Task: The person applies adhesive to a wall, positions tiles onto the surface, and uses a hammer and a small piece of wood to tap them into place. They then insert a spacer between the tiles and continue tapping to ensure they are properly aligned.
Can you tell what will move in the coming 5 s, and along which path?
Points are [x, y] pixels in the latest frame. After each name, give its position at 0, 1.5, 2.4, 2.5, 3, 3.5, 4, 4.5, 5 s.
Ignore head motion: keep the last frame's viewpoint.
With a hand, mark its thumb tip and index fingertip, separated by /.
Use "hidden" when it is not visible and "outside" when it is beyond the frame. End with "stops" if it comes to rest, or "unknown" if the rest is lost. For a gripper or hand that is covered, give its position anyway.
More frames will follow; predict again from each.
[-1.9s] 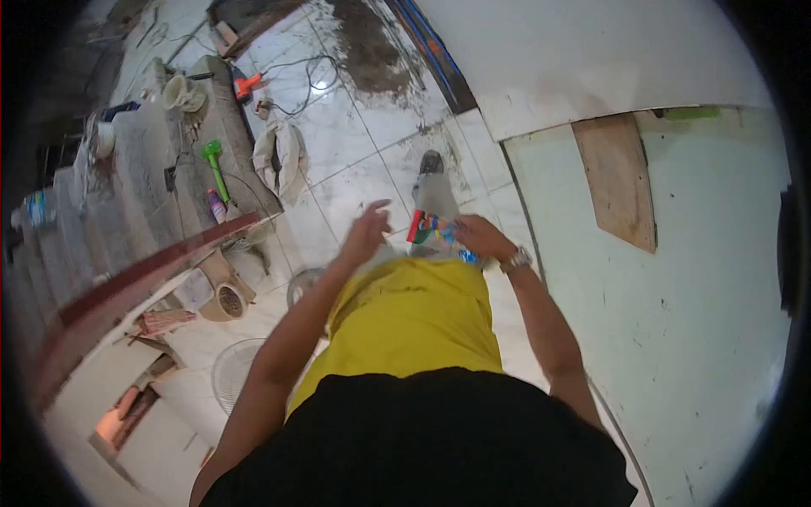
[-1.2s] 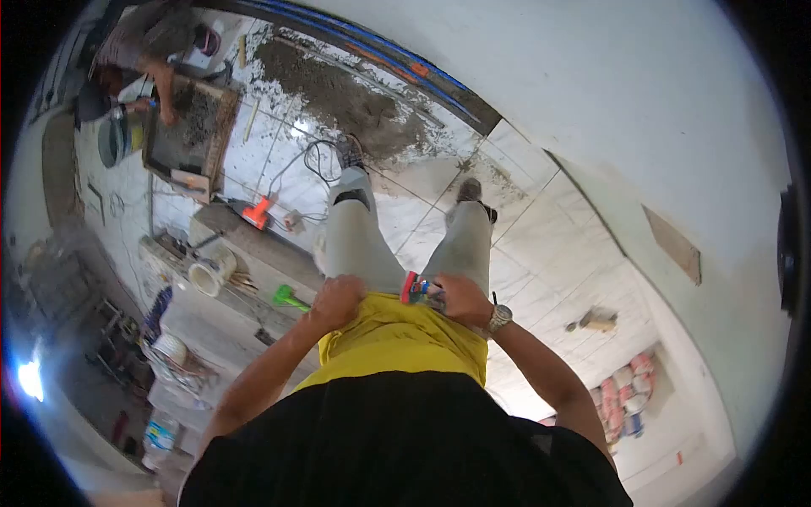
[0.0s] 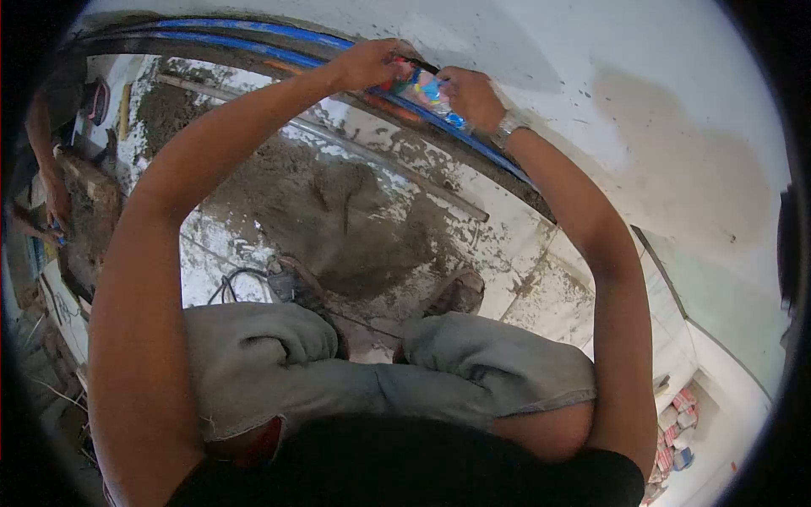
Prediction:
colorful plastic pouch with red edge: [426, 91] [438, 84] [418, 98] [425, 95] [423, 92] [420, 94] [410, 87] [414, 89] [417, 87]
left hand: [402, 73]/[408, 52] [404, 46]/[408, 50] [421, 85]/[436, 82] [421, 74]/[435, 68] [398, 78]/[414, 63] [399, 77]/[394, 69] [382, 69]/[373, 64] [401, 78]/[407, 68] [408, 97]/[416, 77]
right hand: [445, 91]/[444, 81] [448, 97]/[451, 97] [448, 113]/[452, 91] [456, 105]/[459, 93] [440, 114]/[452, 97] [454, 94]/[457, 95] [441, 93]/[451, 105] [433, 89]/[448, 106] [403, 119]/[419, 85]

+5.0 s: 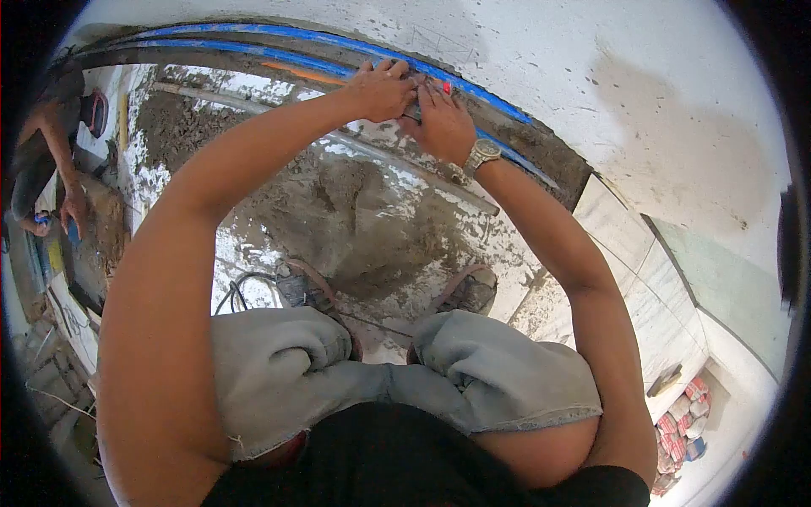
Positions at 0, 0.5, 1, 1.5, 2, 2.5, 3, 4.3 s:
colorful plastic pouch with red edge: [419, 87] [429, 93] [426, 94] [406, 84] [402, 81] [398, 80] [397, 78] [405, 82]
left hand: [410, 98]/[417, 77] [424, 116]/[427, 85] [423, 112]/[428, 83] [341, 48]/[350, 35] [342, 43]/[354, 33] [342, 43]/[354, 31] [342, 43]/[356, 31] [340, 45]/[349, 35]
right hand: [407, 120]/[421, 86] [433, 117]/[442, 86] [429, 123]/[434, 91] [425, 118]/[424, 86] [417, 114]/[407, 83] [415, 108]/[402, 81] [405, 98]/[403, 70] [442, 98]/[456, 114]

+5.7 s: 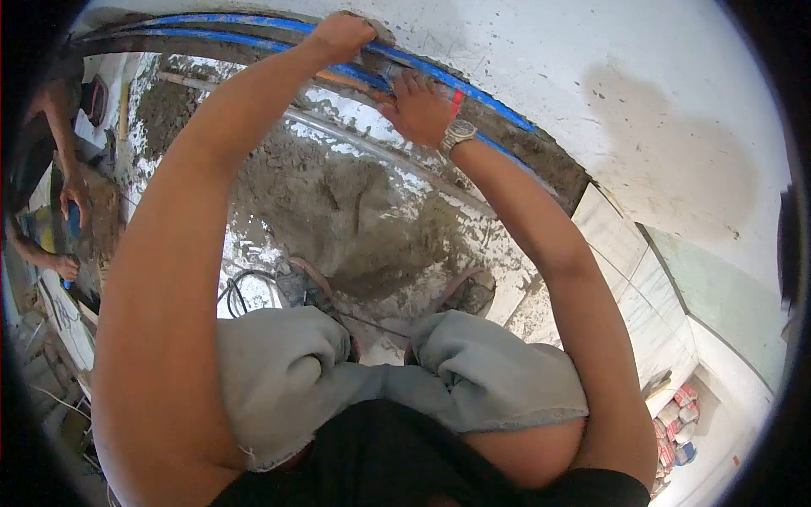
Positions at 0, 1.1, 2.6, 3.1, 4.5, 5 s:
colorful plastic pouch with red edge: [412, 79] [404, 79] [406, 83] [417, 97] [411, 86] [409, 86]
left hand: [351, 44]/[360, 37] [353, 47]/[364, 34] [374, 38]/[374, 42] stops
right hand: [384, 106]/[401, 76] [426, 74]/[421, 82] [444, 79]/[441, 87] [454, 101]/[467, 109] [456, 99]/[454, 97] [459, 99]/[458, 97]

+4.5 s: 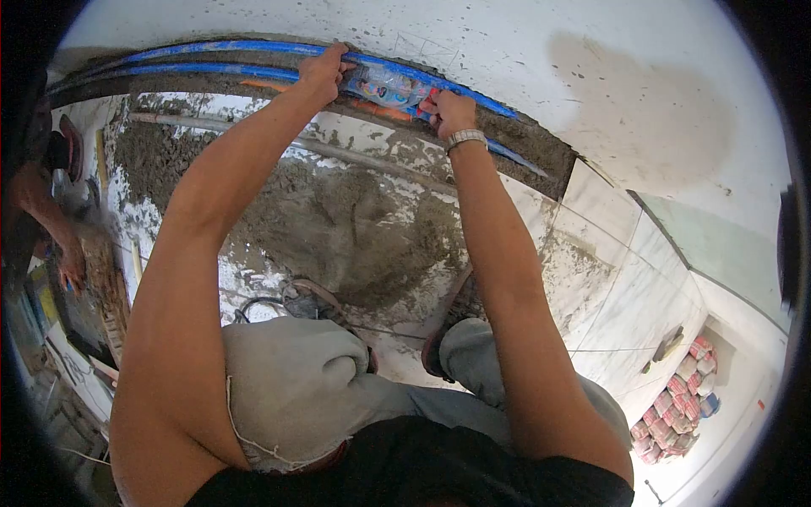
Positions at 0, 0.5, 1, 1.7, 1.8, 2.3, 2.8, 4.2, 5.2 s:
colorful plastic pouch with red edge: [390, 89] [388, 89] [396, 92] [394, 90] [385, 85] [411, 94] [413, 94] [392, 84] [381, 80]
left hand: [346, 47]/[344, 54] [347, 46]/[346, 53] [346, 46]/[345, 52] [346, 47]/[345, 56] [345, 46]/[344, 56] [347, 46]/[345, 57] [345, 55]/[338, 62] [338, 97]/[340, 75] [362, 81]/[339, 81]
right hand: [437, 95]/[434, 94] [439, 95]/[438, 93] [444, 93]/[439, 94] [429, 93]/[437, 82] [386, 101]/[392, 80] [361, 112]/[366, 77] [366, 105]/[370, 76] [427, 100]/[434, 88] [400, 99]/[401, 93]

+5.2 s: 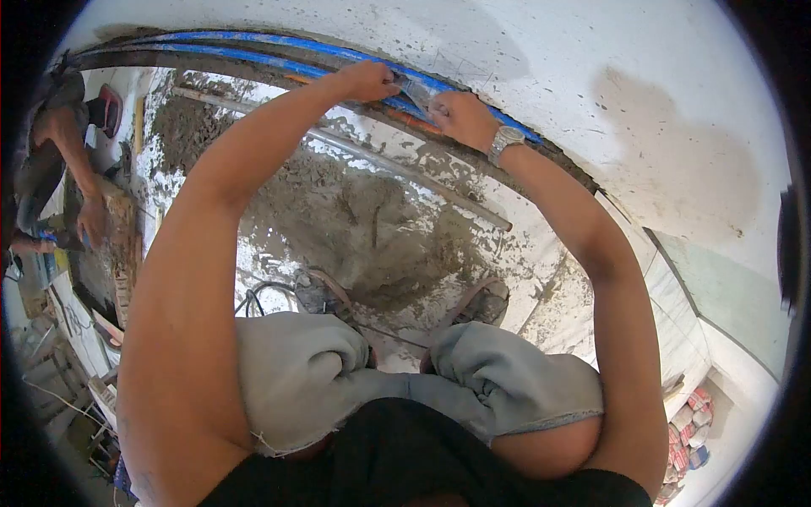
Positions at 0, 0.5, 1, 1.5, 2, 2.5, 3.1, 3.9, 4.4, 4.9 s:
colorful plastic pouch with red edge: [419, 93] [415, 89] [413, 92] [421, 95] [427, 96] [430, 101] [429, 100] [439, 116] [438, 108] [442, 109]
left hand: [402, 91]/[380, 89] [389, 95]/[383, 89] [399, 108]/[399, 95] [408, 98]/[408, 86] [403, 91]/[408, 86] [406, 90]/[406, 88] [404, 96]/[411, 90] [424, 131]/[423, 108] [407, 125]/[417, 115] [407, 123]/[419, 111]
right hand: [436, 113]/[437, 107] [433, 98]/[433, 96] [434, 113]/[422, 112] [445, 112]/[438, 104] [458, 122]/[453, 109] [451, 127]/[447, 121] [442, 137]/[447, 122] [438, 131]/[438, 109] [457, 131]/[454, 121] [467, 124]/[456, 120]

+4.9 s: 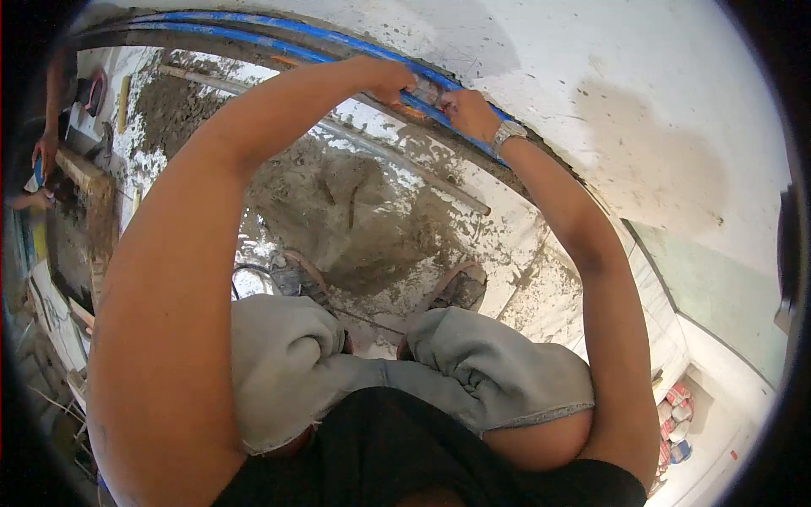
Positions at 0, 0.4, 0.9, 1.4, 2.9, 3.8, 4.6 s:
colorful plastic pouch with red edge: [428, 93] [427, 93] [426, 95] [420, 91] [411, 83] [415, 84] [425, 86]
left hand: [393, 105]/[405, 94] [391, 100]/[405, 95] [387, 100]/[399, 96] [391, 101]/[399, 88] [388, 70]/[380, 72] [416, 95]/[400, 69] [447, 111]/[439, 88]
right hand: [452, 107]/[441, 103] [445, 120]/[442, 112] [439, 125]/[440, 112] [438, 123]/[433, 107] [421, 114]/[426, 102] [430, 115]/[430, 102] [473, 113]/[471, 97]

